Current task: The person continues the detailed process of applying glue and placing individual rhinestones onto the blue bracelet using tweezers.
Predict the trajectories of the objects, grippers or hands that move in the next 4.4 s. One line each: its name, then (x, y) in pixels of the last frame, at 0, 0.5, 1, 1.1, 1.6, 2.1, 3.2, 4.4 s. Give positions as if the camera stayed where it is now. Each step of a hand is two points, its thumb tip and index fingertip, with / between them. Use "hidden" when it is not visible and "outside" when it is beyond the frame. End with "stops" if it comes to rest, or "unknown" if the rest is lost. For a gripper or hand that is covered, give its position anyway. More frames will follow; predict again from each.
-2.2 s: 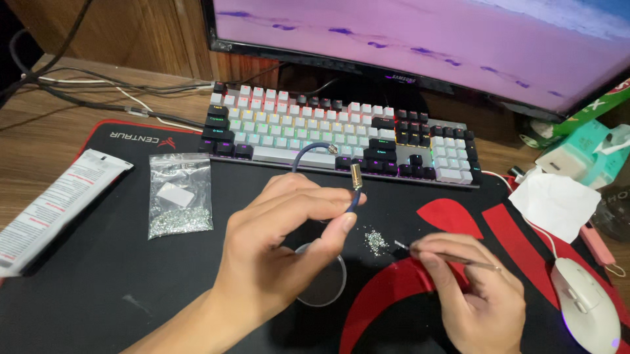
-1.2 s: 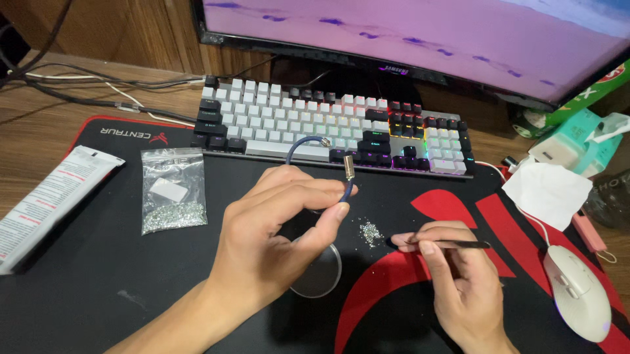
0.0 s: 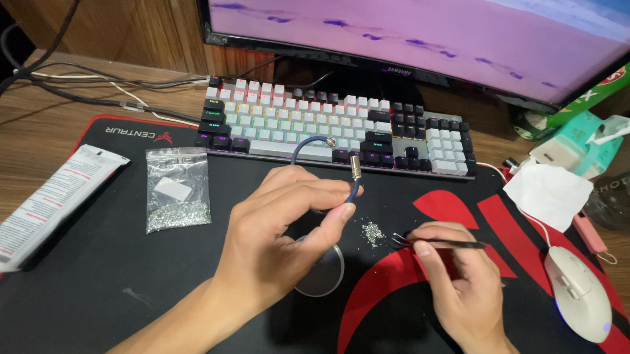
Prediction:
blue cord bracelet with metal clasps: (353, 191) (355, 191) (355, 189) (356, 190) (399, 235) (400, 225) (353, 171) (261, 113)
curved metal tweezers: (443, 243) (449, 242) (445, 241) (444, 245) (436, 241) (456, 244) (572, 165) (383, 83)
white paper tissue: (548, 194) (548, 194) (548, 194) (548, 194) (548, 194) (548, 194) (550, 191) (302, 162)
left hand: (351, 206)/(345, 205) (351, 206)/(348, 203) (350, 208)/(346, 204) (350, 208)/(348, 204) (393, 249)/(388, 240) (399, 242)/(392, 231) (349, 191)/(345, 183) (280, 140)/(266, 103)
right hand: (423, 244)/(416, 235) (430, 243)/(418, 236) (424, 242)/(415, 238) (420, 247)/(416, 237) (411, 246)/(405, 243) (436, 246)/(430, 238) (569, 183)/(574, 174) (363, 102)/(329, 110)

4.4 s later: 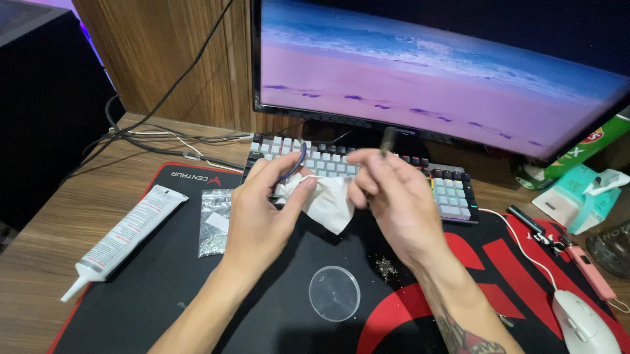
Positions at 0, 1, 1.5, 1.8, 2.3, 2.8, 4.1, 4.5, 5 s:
blue cord bracelet with metal clasps: (296, 164) (304, 173) (294, 171) (292, 171) (293, 172) (314, 173) (316, 170) (308, 172) (339, 185)
curved metal tweezers: (387, 145) (373, 202) (375, 207) (377, 210) (347, 244) (382, 193) (408, 214) (377, 229) (370, 232)
white paper tissue: (325, 202) (332, 192) (331, 192) (331, 186) (340, 183) (339, 179) (304, 181) stops
left hand: (310, 184)/(301, 157) (319, 186)/(317, 160) (312, 184)/(304, 158) (315, 183)/(301, 154) (314, 183)/(306, 154) (326, 194)/(316, 166) (305, 179)/(320, 193) (295, 172)/(308, 188) (332, 195)/(342, 205)
right hand: (372, 158)/(347, 163) (346, 192)/(344, 185) (349, 197)/(344, 194) (349, 198)/(346, 184) (328, 214)/(323, 198) (362, 187)/(350, 189) (394, 216)/(383, 217) (368, 233)/(363, 234) (359, 235)/(356, 236)

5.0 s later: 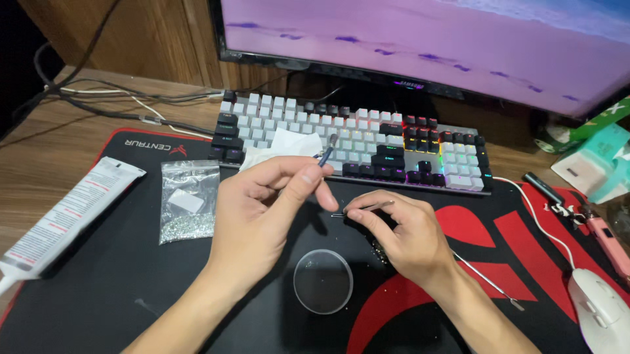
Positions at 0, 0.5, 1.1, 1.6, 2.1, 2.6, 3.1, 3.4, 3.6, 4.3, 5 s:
curved metal tweezers: (366, 208) (364, 210) (363, 209) (428, 219) (442, 261) (445, 260) (439, 249) (429, 242) (430, 241) (434, 252) (432, 253)
right hand: (352, 213)/(349, 213) (350, 215)/(348, 213) (350, 214)/(347, 213) (409, 219)/(401, 227) (431, 261)/(425, 267) (432, 258)/(426, 267) (427, 247)/(421, 260) (419, 240)/(414, 247) (421, 240)/(415, 250) (421, 251)/(418, 256) (420, 252)/(415, 256)

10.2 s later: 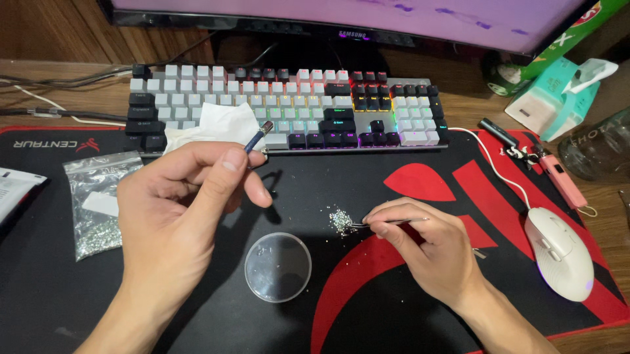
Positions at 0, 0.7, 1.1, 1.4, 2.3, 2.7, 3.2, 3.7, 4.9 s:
blue cord bracelet with metal clasps: (255, 141) (279, 164) (287, 162) (252, 138) stops
curved metal tweezers: (391, 222) (406, 216) (398, 195) (323, 237) (296, 246) stops
left hand: (238, 153)/(258, 174) (267, 175)/(283, 184) (273, 175)/(290, 190) (239, 152)/(262, 174) stops
right hand: (377, 223)/(369, 226) (392, 212)/(385, 230) (374, 190)/(364, 200) (303, 239)/(300, 243) (280, 252)/(274, 247) stops

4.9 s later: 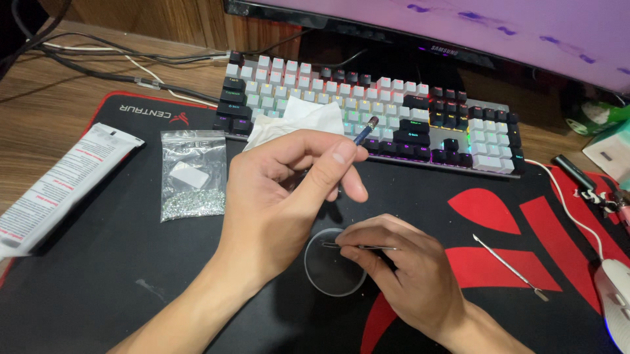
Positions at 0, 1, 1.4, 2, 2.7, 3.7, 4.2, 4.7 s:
blue cord bracelet with metal clasps: (363, 135) (365, 138) (384, 162) (413, 199) (408, 205) stops
curved metal tweezers: (363, 247) (386, 246) (545, 232) (521, 255) (500, 262) (494, 253) (495, 253) (499, 257)
left hand: (348, 146)/(361, 167) (350, 147)/(364, 172) (371, 178)/(384, 183) (409, 225)/(413, 218) (403, 223)/(400, 216) (404, 223)/(398, 223) (402, 223)/(395, 226) (405, 222)/(398, 229)
right hand: (347, 249)/(342, 243) (367, 242)/(363, 244) (521, 210)/(503, 214) (505, 231)/(473, 222) (483, 235)/(458, 234) (485, 230)/(474, 231) (481, 226)/(459, 230) (485, 233)/(467, 238)

